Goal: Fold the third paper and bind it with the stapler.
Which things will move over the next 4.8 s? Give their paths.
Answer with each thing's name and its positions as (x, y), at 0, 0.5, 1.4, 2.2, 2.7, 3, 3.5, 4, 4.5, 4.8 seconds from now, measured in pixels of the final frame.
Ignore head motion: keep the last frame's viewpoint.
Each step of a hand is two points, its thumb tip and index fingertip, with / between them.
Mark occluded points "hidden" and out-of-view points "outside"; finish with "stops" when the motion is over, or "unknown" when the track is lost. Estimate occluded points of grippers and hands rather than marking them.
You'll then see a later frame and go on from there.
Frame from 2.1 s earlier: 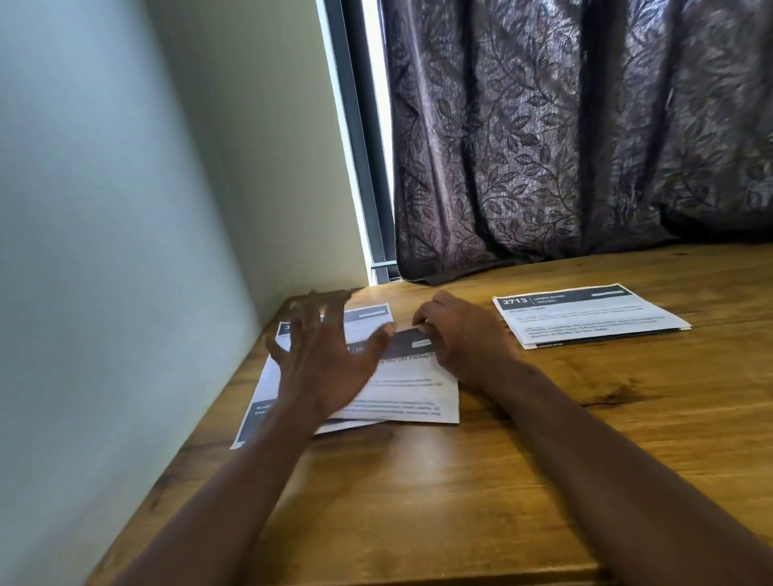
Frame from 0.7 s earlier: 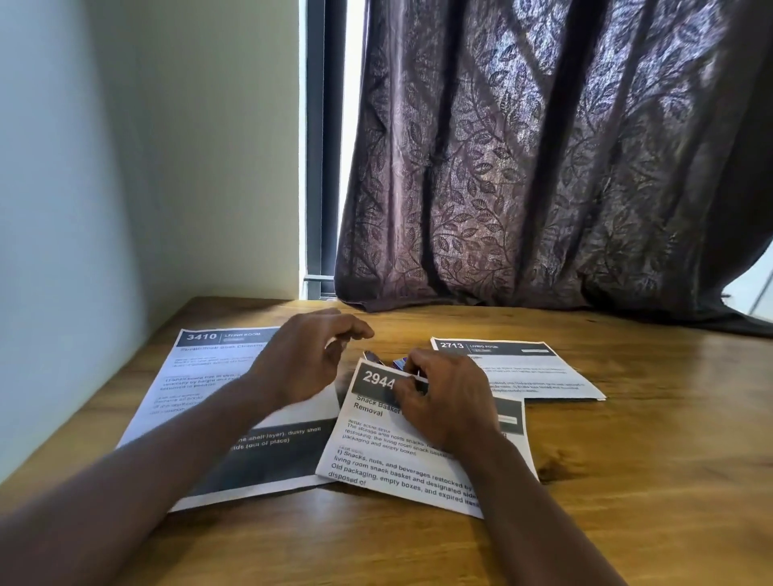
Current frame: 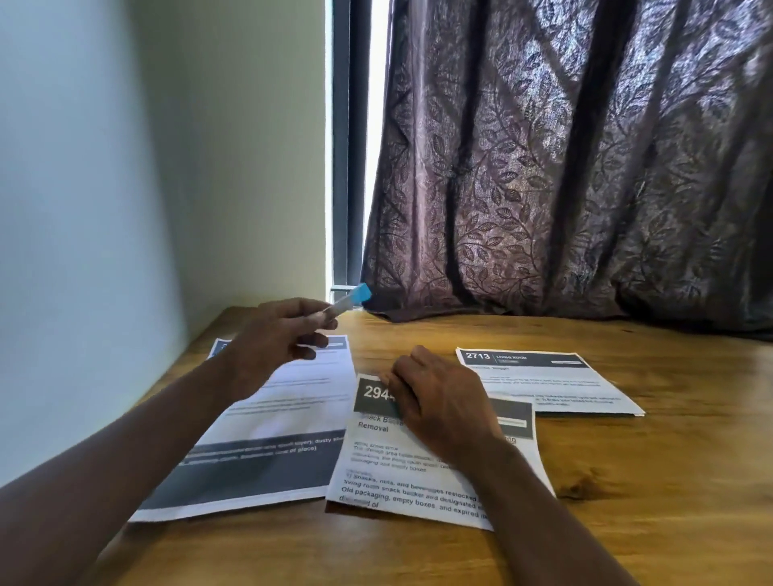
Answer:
folded printed paper numbered 2944: (437, 449) (427, 450) (424, 444) (431, 444) (426, 444) (423, 443) stops
small grey and blue stapler: (339, 306) (327, 373) (316, 370) (313, 364) (314, 386) (315, 384) (317, 386) (315, 388) (321, 382) (318, 379)
left hand: (324, 319)/(334, 313) (333, 352)/(341, 360) (322, 373)/(336, 363) (322, 339)/(332, 352) (336, 392)/(344, 384) (334, 385)/(346, 382) (340, 391)/(351, 384) (338, 391)/(351, 384) (348, 382)/(349, 383) (342, 381)/(351, 378)

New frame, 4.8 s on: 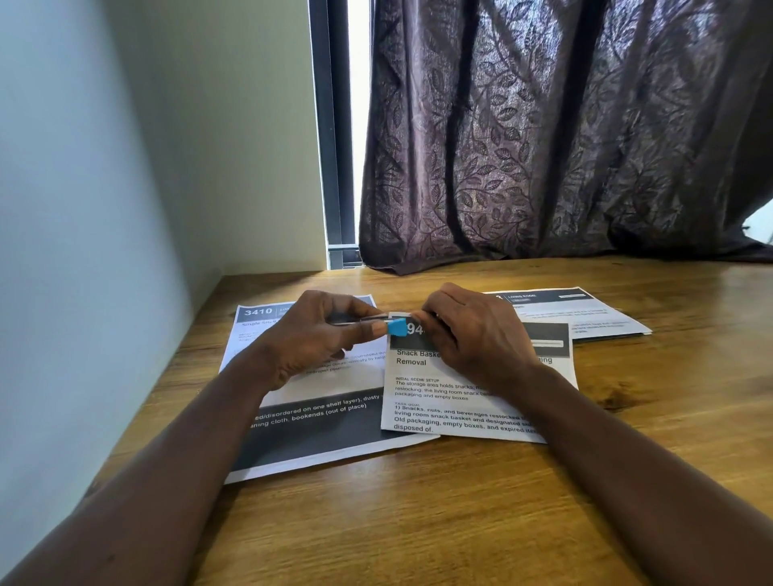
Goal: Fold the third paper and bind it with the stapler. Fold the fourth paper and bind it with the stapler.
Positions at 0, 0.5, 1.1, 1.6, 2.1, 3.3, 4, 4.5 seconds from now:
folded printed paper numbered 2944: (478, 377) (481, 373) (521, 292) (591, 294) (570, 310) stops
small grey and blue stapler: (368, 324) (359, 339) (401, 341) (401, 341) (401, 341) (344, 349) (396, 339) (463, 326)
left hand: (383, 327)/(386, 325) (377, 338)/(354, 330) (431, 287)/(429, 301) (540, 295)/(516, 267) (558, 337)/(512, 306) (308, 332)/(269, 315) (306, 331)/(229, 303) (284, 300)/(232, 285)
right hand: (418, 310)/(430, 316) (425, 302)/(438, 311) (566, 225)/(592, 209) (640, 296)/(662, 282) (619, 299)/(632, 292) (344, 354)/(340, 307) (380, 334)/(393, 320) (359, 358)/(366, 331)

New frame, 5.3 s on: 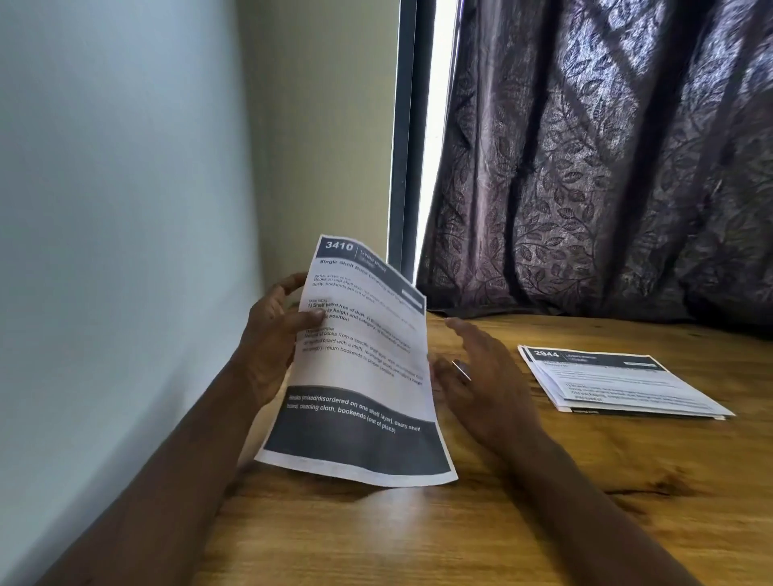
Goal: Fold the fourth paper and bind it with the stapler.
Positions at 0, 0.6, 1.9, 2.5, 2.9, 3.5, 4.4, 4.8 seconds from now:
printed paper numbered 3410 with wide dark band: (360, 360) (395, 355) (428, 374) (422, 373) (430, 363) (442, 359) (424, 357) (423, 351)
left hand: (330, 321)/(317, 282) (341, 313)/(320, 280) (362, 327)/(369, 310) (353, 295)/(357, 301) (368, 317)/(361, 285) (372, 311)/(376, 305) (360, 311)/(354, 293) (365, 322)/(368, 318)
right hand: (433, 354)/(448, 321) (469, 341)/(475, 307) (485, 333)/(488, 320) (482, 336)/(492, 305) (493, 328)/(497, 316) (501, 316)/(502, 313) (487, 337)/(486, 337) (492, 329)/(489, 354)

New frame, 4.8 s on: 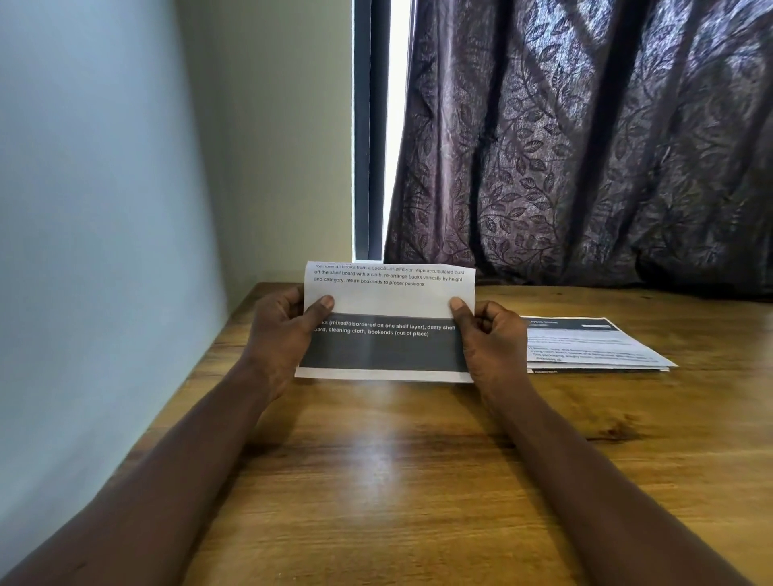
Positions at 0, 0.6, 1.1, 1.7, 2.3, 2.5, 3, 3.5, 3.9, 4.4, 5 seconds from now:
printed paper numbered 3410 with wide dark band: (388, 321) (388, 326) (374, 348) (365, 366) (370, 369) (361, 367) (359, 370) (364, 367) (364, 368) (365, 370) (356, 371)
left hand: (329, 296)/(332, 291) (328, 304)/(335, 294) (319, 324)/(298, 299) (316, 348)/(313, 308) (316, 347)/(310, 309) (316, 348)/(309, 310) (316, 348)/(309, 315) (401, 351)/(381, 309) (401, 354)/(381, 319) (394, 355)/(366, 324) (377, 348)/(328, 323)
right hand: (456, 297)/(454, 322) (451, 304)/(453, 318) (431, 323)/(445, 341) (416, 346)/(420, 336) (431, 324)/(431, 317) (366, 349)/(373, 316) (358, 368)/(369, 334) (365, 378)/(368, 332) (366, 381)/(367, 328) (365, 378)/(396, 329) (362, 372)/(403, 331)

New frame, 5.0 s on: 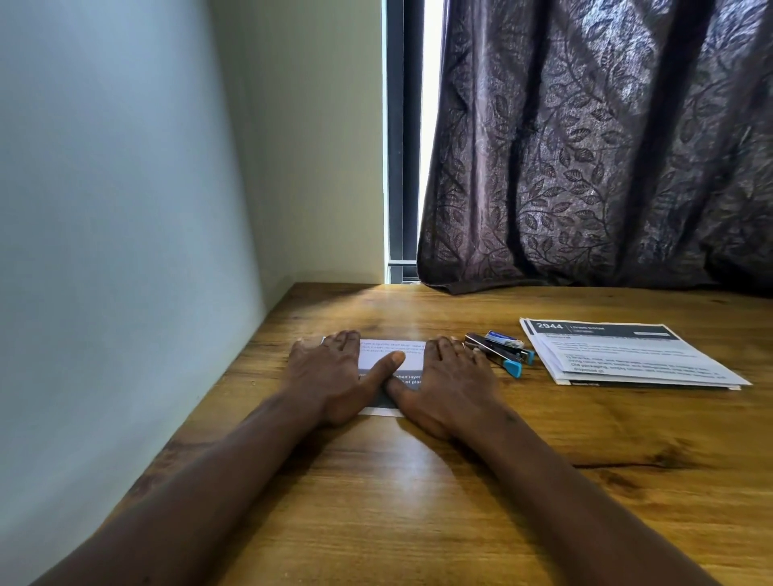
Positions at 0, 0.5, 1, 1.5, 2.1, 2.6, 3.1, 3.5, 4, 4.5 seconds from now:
printed paper numbered 3410 with wide dark band: (380, 375) (385, 375) (388, 373) (384, 376) (456, 408) (576, 439) (577, 437) (568, 426) (482, 380) (481, 384)
small grey and blue stapler: (498, 354) (498, 354) (498, 354) (498, 354) (498, 354) (498, 354) (502, 344) (417, 321) (379, 324) (380, 332)
left hand: (397, 353)/(355, 325) (342, 332)/(332, 325) (347, 334)/(338, 327) (343, 340)/(329, 332) (394, 335)/(400, 332) (446, 350)/(470, 322) (500, 360)/(522, 335) (415, 333)/(421, 319) (383, 323)/(394, 325) (388, 339)/(398, 327)
right hand: (385, 376)/(431, 334) (382, 377)/(428, 335) (373, 380)/(426, 334) (381, 374)/(422, 336) (411, 340)/(413, 322) (519, 365)/(525, 368) (512, 365)/(517, 345) (501, 362)/(506, 354) (424, 335)/(429, 328) (425, 339)/(427, 327)

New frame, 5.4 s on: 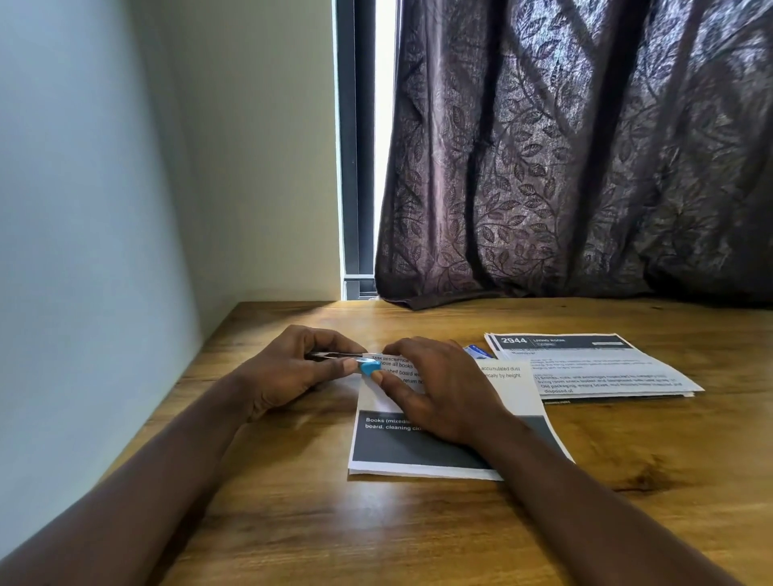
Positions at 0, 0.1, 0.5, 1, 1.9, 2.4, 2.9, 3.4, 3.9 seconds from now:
printed paper numbered 3410 with wide dark band: (453, 413) (454, 415) (459, 413) (460, 419) (478, 393) (569, 327) (594, 354) (589, 359) (581, 357)
small grey and blue stapler: (344, 360) (345, 360) (348, 368) (335, 352) (327, 364) (324, 371) stops
left hand: (356, 364)/(367, 357) (355, 364)/(367, 356) (357, 369)/(369, 362) (348, 354)/(350, 340) (402, 363)/(412, 344) (490, 325)/(482, 304) (551, 346)/(538, 322) (597, 388)/(540, 350) (416, 355)/(391, 314)
right hand: (375, 370)/(380, 352) (376, 370)/(378, 350) (377, 382)/(376, 359) (381, 382)/(386, 360) (442, 324)/(454, 287) (675, 339)/(690, 311) (665, 354)/(654, 353) (643, 358)/(647, 361) (605, 387)/(602, 339)

